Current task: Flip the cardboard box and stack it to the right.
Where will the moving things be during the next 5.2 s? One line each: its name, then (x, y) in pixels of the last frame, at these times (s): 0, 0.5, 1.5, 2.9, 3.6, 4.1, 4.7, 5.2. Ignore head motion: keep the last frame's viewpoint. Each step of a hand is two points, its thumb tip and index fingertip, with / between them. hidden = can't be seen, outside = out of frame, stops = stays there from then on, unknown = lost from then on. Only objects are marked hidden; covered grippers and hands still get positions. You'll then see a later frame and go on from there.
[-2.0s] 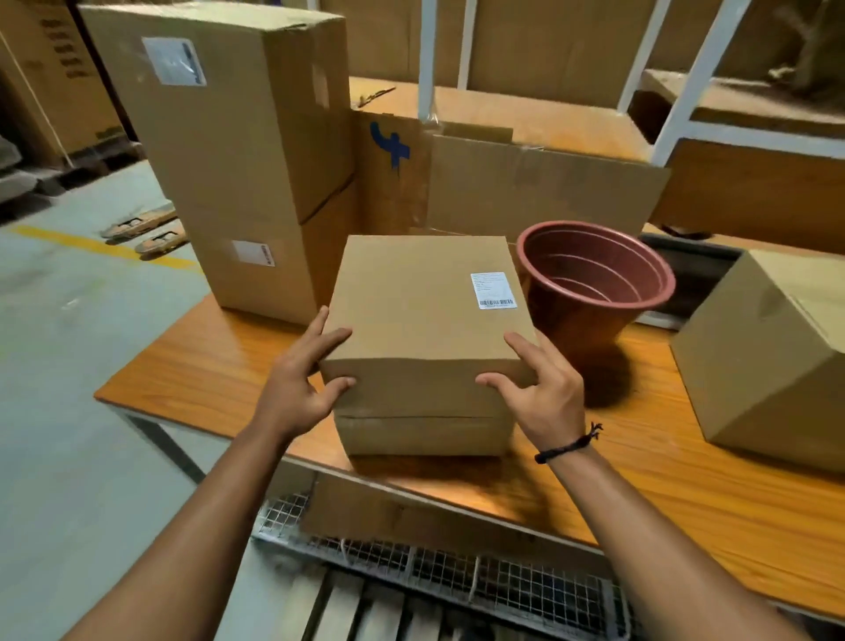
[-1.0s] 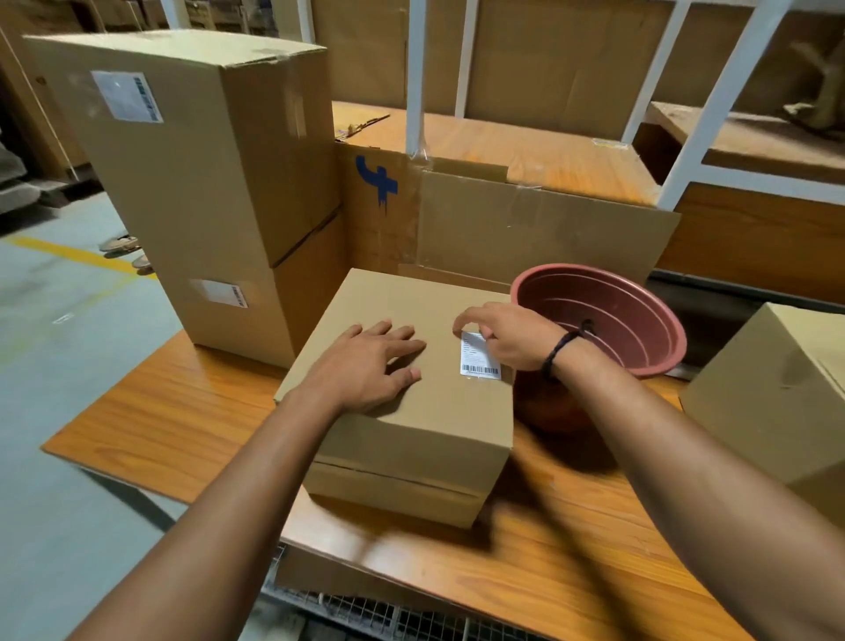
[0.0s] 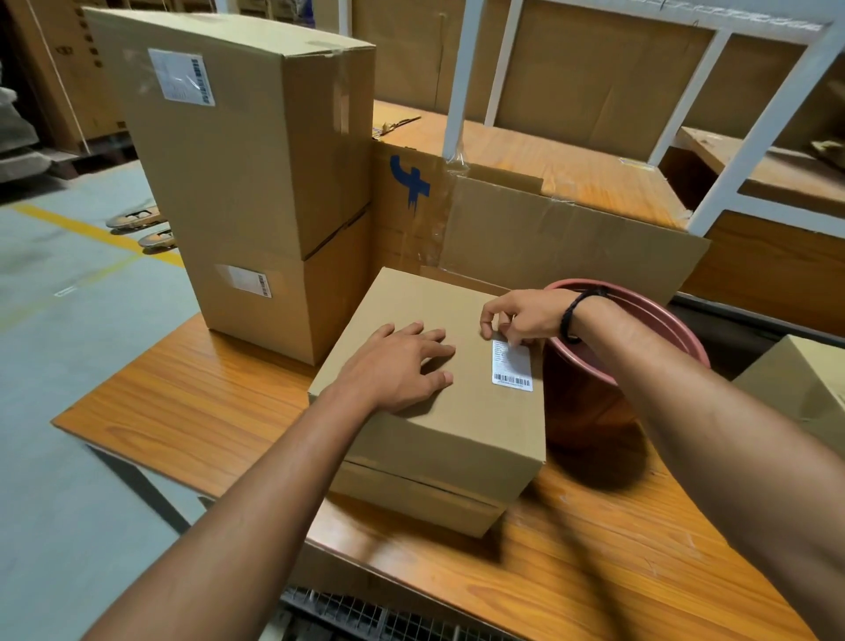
small cardboard box: (432, 399) (432, 399) (432, 399) (432, 399) (432, 399) (429, 403) (427, 481) outside
white barcode label: (512, 363) (524, 363) (594, 340) (620, 338) hidden hidden hidden hidden
left hand: (453, 366)/(456, 339) (455, 366)/(456, 339) (456, 369)/(457, 345) (536, 354)/(518, 329) (451, 361)/(439, 329) (367, 434)/(364, 357) (334, 515)/(339, 440) outside/(527, 615)
right hand: (519, 341)/(492, 343) (486, 351)/(494, 336) (596, 312)/(595, 316) (633, 343)/(638, 336) (556, 340)/(554, 331) (490, 442)/(514, 381) (494, 560)/(529, 485) outside

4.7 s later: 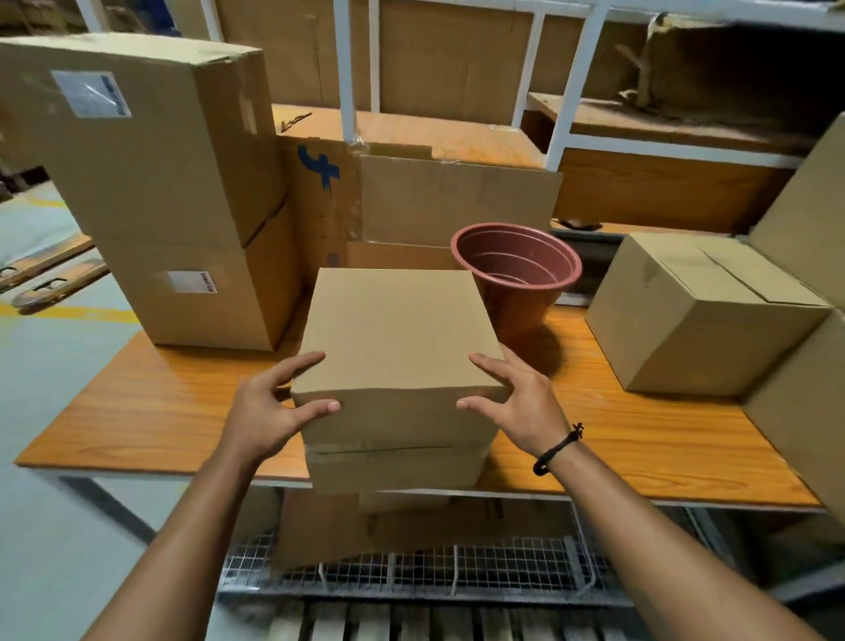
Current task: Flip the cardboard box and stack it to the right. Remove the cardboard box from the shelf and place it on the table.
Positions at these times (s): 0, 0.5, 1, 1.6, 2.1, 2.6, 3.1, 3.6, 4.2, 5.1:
small cardboard box: (399, 374) (518, 410) (676, 439) (683, 437) (678, 433) (736, 425) (696, 427) (707, 414) (680, 391) (680, 391)
left hand: (337, 405)/(327, 349) (498, 471)/(482, 402) (703, 500)/(680, 429) (707, 426)/(660, 346) (694, 397)/(684, 330) (818, 432)/(798, 379) (770, 381)/(754, 353) (840, 441)/(801, 383) (818, 418)/(776, 361) (227, 348)/(180, 315)
right hand: (459, 405)/(471, 353) (633, 474)/(640, 411) outside outside outside outside outside outside outside (385, 360)/(381, 294)

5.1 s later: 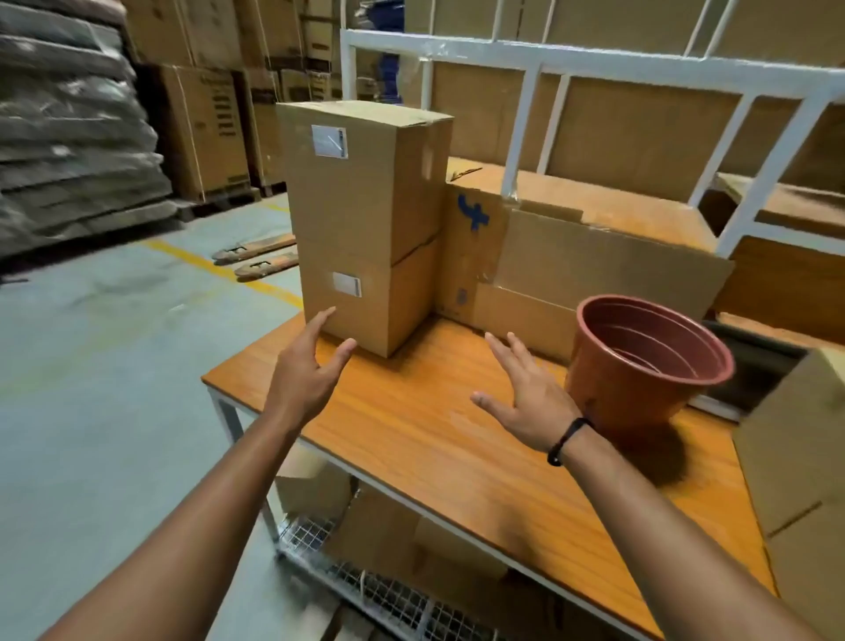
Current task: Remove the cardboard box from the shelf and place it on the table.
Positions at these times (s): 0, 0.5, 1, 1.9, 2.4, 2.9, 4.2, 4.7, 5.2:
small cardboard box: (370, 178) (370, 178) (370, 178) (391, 165) (483, 224) (462, 352) (454, 387) stops
white barcode label: (330, 141) (330, 141) (330, 141) (378, 141) (481, 184) (477, 287) (479, 310) (472, 307) (472, 307)
left hand: (352, 338)/(330, 303) (349, 262)/(330, 236) (321, 231)/(301, 200) (351, 214)/(319, 158) (421, 264)/(403, 199) (394, 352)/(391, 301) (434, 319)/(439, 287) (444, 321)/(445, 287) (441, 323)/(444, 288)
right hand: (471, 391)/(487, 331) (409, 254)/(423, 207) (364, 155)/(408, 100) (415, 156)/(451, 128) (534, 214)/(573, 182) (534, 322)/(552, 312) (520, 327)/(557, 313) (446, 325)/(468, 303) (452, 327)/(469, 311)

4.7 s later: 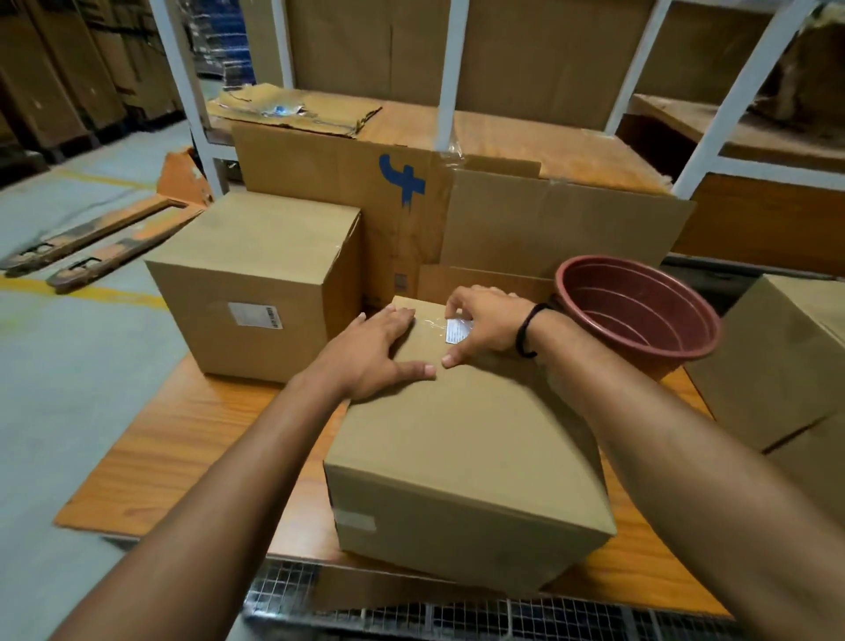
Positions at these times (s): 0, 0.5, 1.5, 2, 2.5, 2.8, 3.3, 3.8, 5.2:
white barcode label: (459, 330) (459, 330) (481, 323) (552, 297) (648, 286) (637, 300) hidden hidden hidden
left hand: (436, 363)/(412, 304) (433, 366)/(411, 305) (431, 364)/(414, 309) (435, 359)/(423, 310) (566, 378)/(550, 328) (559, 376)/(545, 330) (555, 374)/(542, 329) (499, 390)/(486, 344) (485, 469)/(476, 359)
right hand: (437, 365)/(448, 319) (444, 364)/(451, 329) (470, 326)/(468, 316) (554, 297)/(563, 287) (652, 284)/(658, 276) (644, 304)/(643, 298) (640, 311)/(636, 310) (560, 362)/(564, 347) (570, 499)/(571, 384)

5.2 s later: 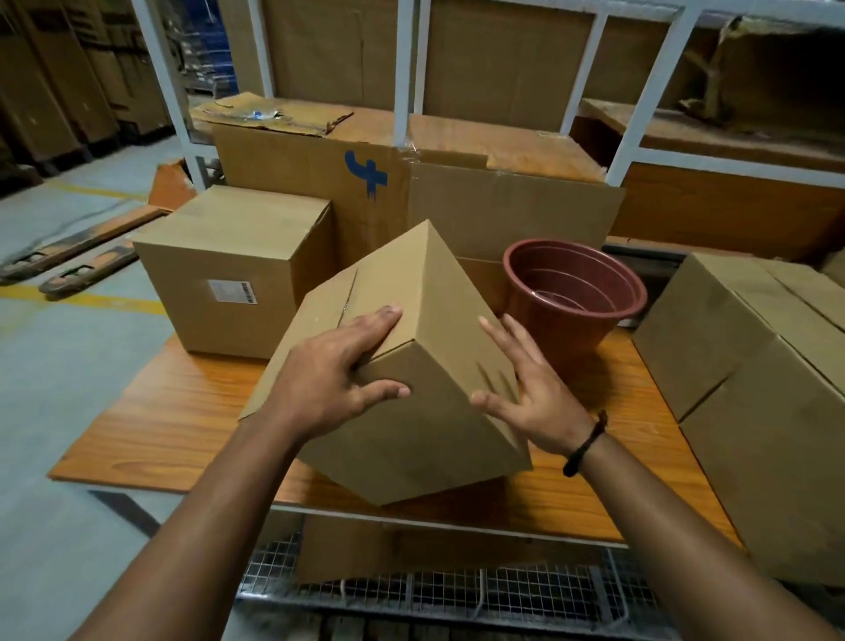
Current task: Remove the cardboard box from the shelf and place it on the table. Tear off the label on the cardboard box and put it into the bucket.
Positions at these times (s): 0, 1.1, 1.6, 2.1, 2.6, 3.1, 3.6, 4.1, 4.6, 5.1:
small cardboard box: (396, 370) (494, 434) (800, 471) outside outside outside outside (755, 239) stops
left hand: (406, 382)/(395, 292) (417, 484)/(413, 409) (730, 508)/(684, 416) outside outside outside outside (837, 268)/outside (683, 283)/(671, 235) (379, 337)/(355, 291)
right hand: (467, 397)/(479, 317) (567, 509)/(586, 429) outside outside outside outside outside outside (748, 268)/(753, 223) (480, 336)/(480, 290)

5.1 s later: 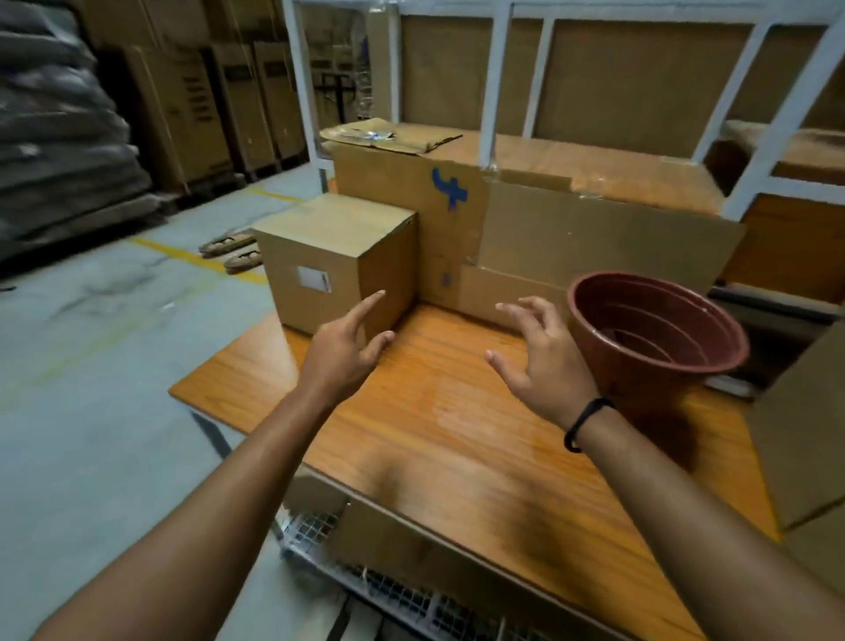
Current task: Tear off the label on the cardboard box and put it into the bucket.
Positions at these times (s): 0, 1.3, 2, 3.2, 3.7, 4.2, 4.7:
small cardboard box: (341, 262) (338, 271) (350, 316) (385, 299) (414, 355) (411, 348) (411, 348)
left hand: (392, 332)/(381, 288) (281, 273)/(272, 226) (301, 265)/(294, 224) (331, 303)/(325, 262) (370, 312)/(374, 286) (404, 314)/(409, 280) (403, 315)/(408, 281)
right hand: (487, 352)/(499, 307) (338, 274)/(363, 247) (382, 287)/(409, 262) (427, 312)/(457, 265) (462, 335)/(502, 306) (467, 307)/(469, 284) (457, 296)/(464, 300)

